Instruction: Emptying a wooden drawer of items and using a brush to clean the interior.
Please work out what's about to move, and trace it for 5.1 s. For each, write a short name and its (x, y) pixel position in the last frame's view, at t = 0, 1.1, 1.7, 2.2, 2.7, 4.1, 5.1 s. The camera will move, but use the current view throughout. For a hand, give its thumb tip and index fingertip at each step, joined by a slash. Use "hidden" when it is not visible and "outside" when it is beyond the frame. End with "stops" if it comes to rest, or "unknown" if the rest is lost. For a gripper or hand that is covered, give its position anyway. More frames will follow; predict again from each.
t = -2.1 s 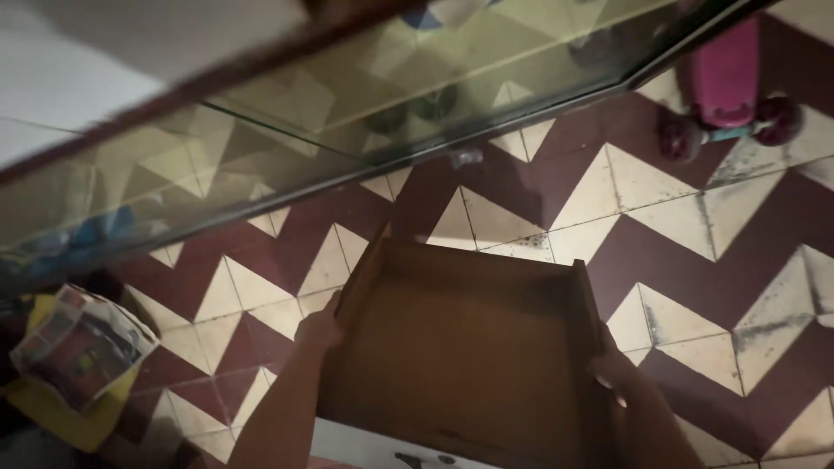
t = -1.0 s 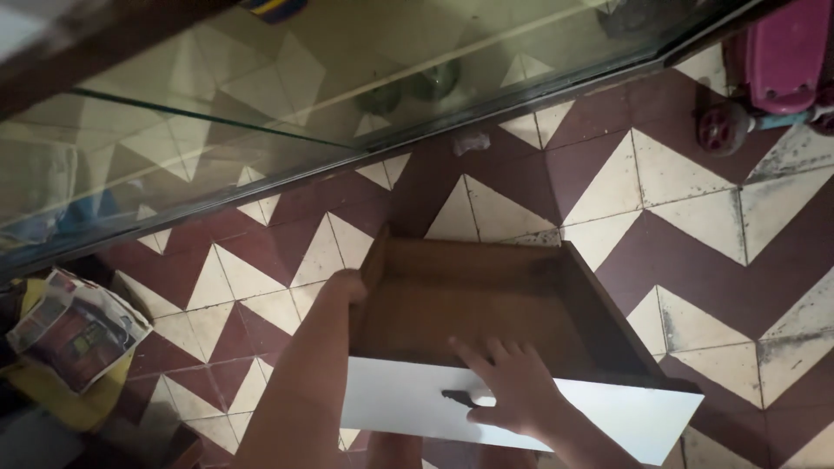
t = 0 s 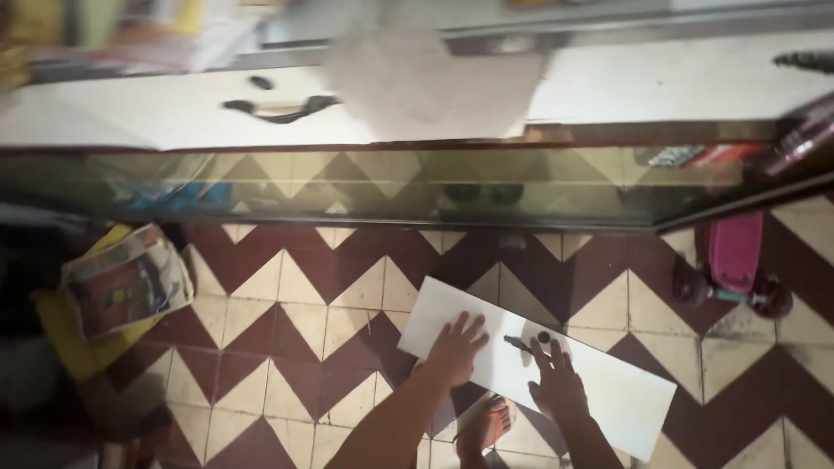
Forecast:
wooden drawer with white front: (528, 362) (520, 364) (443, 318) stops
left hand: (461, 359)/(486, 333) (445, 398)/(445, 357) (374, 416)/(361, 365) (152, 434)/(134, 387) (8, 431)/outside outside outside
right hand: (534, 384)/(534, 338) (549, 410)/(562, 350) (436, 402)/(436, 326) (264, 398)/(235, 332) (76, 466)/(50, 390) outside outside

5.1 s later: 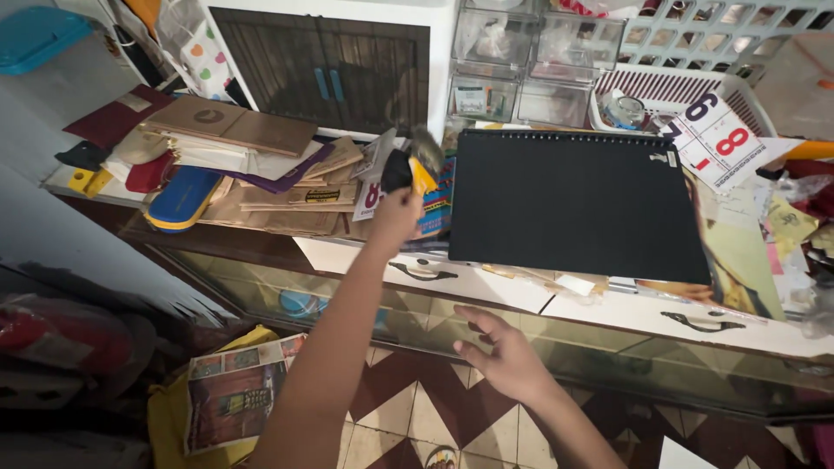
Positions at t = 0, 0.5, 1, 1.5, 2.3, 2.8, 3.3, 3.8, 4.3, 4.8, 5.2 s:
wooden drawer with white front: (680, 459) (680, 459) (680, 459) (680, 459) outside outside outside outside outside outside outside
yellow-handled paintbrush: (421, 172) (641, 279) outside outside outside outside outside outside outside outside outside
left hand: (419, 192)/(419, 195) (603, 341)/(609, 292) outside outside outside outside outside outside outside outside outside
right hand: (460, 349)/(457, 311) (604, 343)/(555, 317) outside outside outside outside outside outside outside outside outside

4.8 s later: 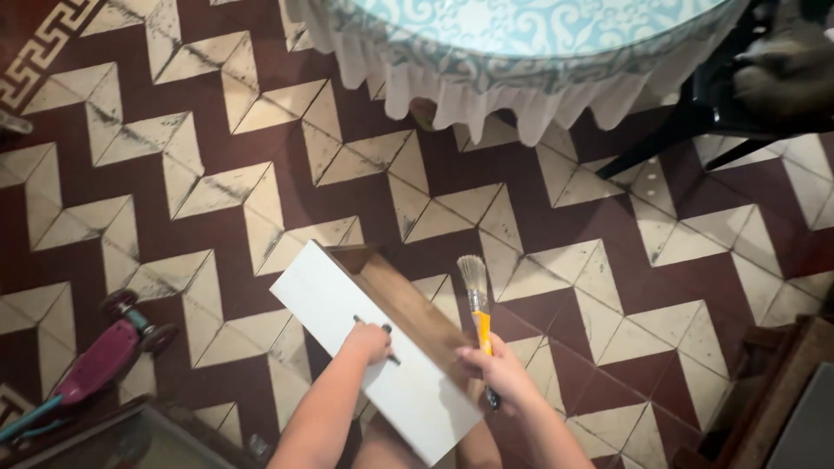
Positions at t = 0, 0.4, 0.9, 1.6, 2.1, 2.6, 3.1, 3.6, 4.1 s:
wooden drawer with white front: (388, 341) (386, 332) (380, 336) (410, 329) (408, 331) (355, 341) (319, 335) (306, 340) (308, 334)
yellow-handled paintbrush: (481, 320) (483, 300) (472, 301) (480, 298) (475, 307) (431, 321) (385, 339) (315, 401) (354, 353)
left hand: (392, 349)/(382, 350) (400, 348)/(393, 348) (386, 366)/(380, 365) (424, 346)/(416, 328) (420, 340)/(405, 335) (328, 359)/(316, 359) (262, 356)/(262, 358) (261, 357)/(242, 361) (259, 359)/(238, 361)
right hand: (466, 353)/(464, 342) (465, 334)/(465, 323) (460, 331)/(459, 316) (468, 324)/(465, 316) (472, 330)/(471, 330) (441, 341)/(441, 334) (390, 359)/(394, 351) (328, 422)/(330, 409) (362, 369)/(369, 361)

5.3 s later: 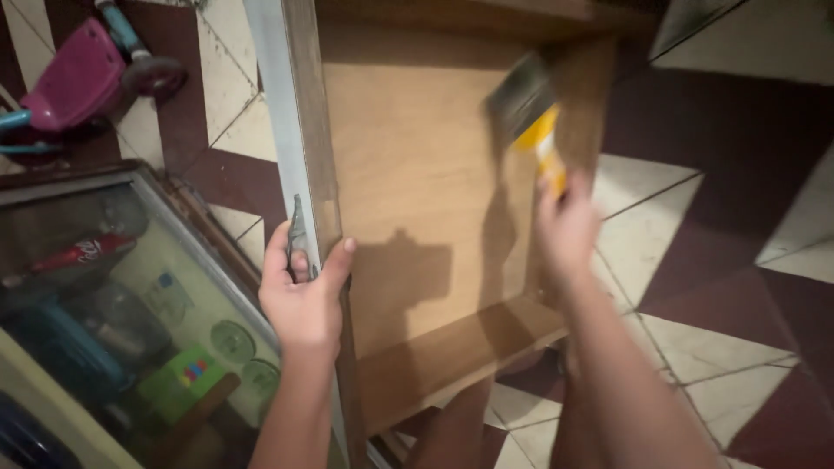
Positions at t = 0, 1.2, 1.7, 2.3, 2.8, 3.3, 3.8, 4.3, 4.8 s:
wooden drawer with white front: (430, 208) outside outside outside (600, 345) (416, 221) (394, 207) (392, 199) (417, 211)
yellow-handled paintbrush: (537, 130) outside outside outside (754, 420) (507, 271) (447, 90) (464, 111) (411, 193)
left hand: (345, 249)/(299, 221) outside outside outside (712, 431)/(620, 351) (340, 260)/(299, 230) (347, 263)/(301, 223) stops
right hand: (548, 185)/(553, 184) outside outside/(830, 451) (826, 468)/(818, 442) outside/(695, 452) (511, 341)/(520, 330) (488, 147)/(469, 109) (504, 177)/(509, 143) (452, 230)/(470, 199)

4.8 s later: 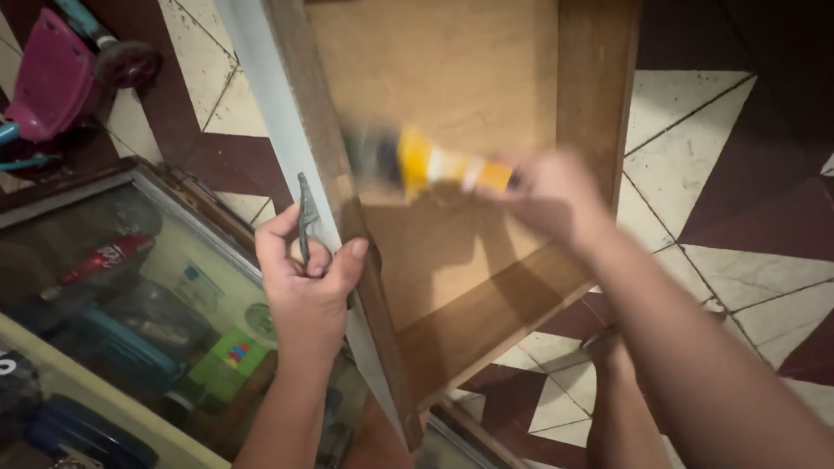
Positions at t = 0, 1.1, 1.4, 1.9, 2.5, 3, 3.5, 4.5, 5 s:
wooden drawer with white front: (430, 182) (454, 195) (481, 198) (505, 185) (518, 190) (501, 181) (530, 180) (561, 212) (683, 272)
yellow-handled paintbrush: (420, 159) (590, 145) outside outside outside (489, 30) outside (592, 121) (587, 254)
left hand: (358, 248)/(303, 212) (409, 275)/(333, 237) (513, 321)/(408, 263) (542, 328)/(432, 271) (571, 345)/(451, 281) (511, 326)/(406, 278) (596, 349)/(477, 261) (637, 359)/(492, 303) outside/(613, 349)
right hand: (473, 196)/(488, 155) (620, 168)/(640, 153) (618, 6)/outside (633, 13)/outside (589, 45)/(592, 28) (541, 96)/(547, 60) (618, 57)/(635, 31) (613, 165)/(622, 165) (596, 266)/(621, 278)

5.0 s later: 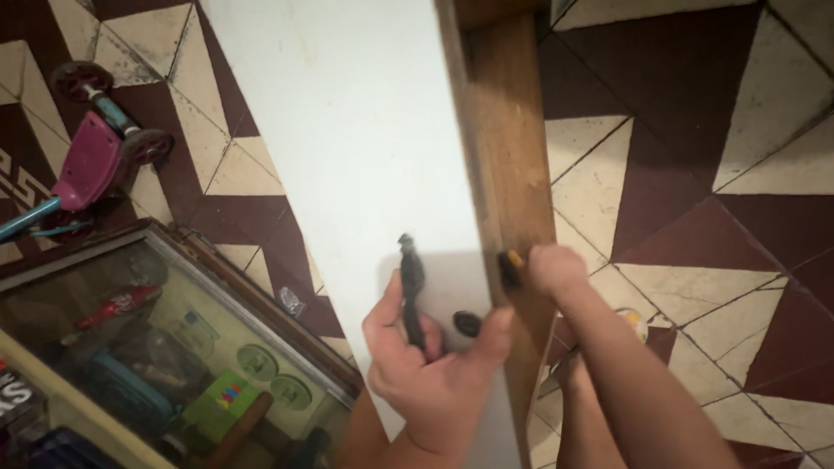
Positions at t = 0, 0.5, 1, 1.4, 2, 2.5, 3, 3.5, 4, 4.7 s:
wooden drawer with white front: (417, 221) (445, 215) (457, 211) (456, 212) (480, 211) (518, 215) (617, 229) outside (817, 238) (759, 231)
yellow-handled paintbrush: (515, 263) (515, 283) (524, 259) (520, 259) (537, 239) (576, 232) hidden hidden hidden hidden
left hand: (505, 318)/(402, 280) (480, 307)/(381, 269) (511, 311)/(406, 269) (508, 314)/(404, 278) (543, 316)/(432, 277) (596, 323)/(479, 281) (762, 328)/(642, 281) outside outside outside
right hand: (523, 273)/(545, 281) (538, 280)/(538, 270) (511, 290)/(516, 284) (511, 283)/(527, 282) (548, 256)/(553, 265) (588, 266)/(587, 258) (597, 283)/(588, 265) outside/(832, 361) (813, 396)/(760, 384) (770, 402)/(740, 381)

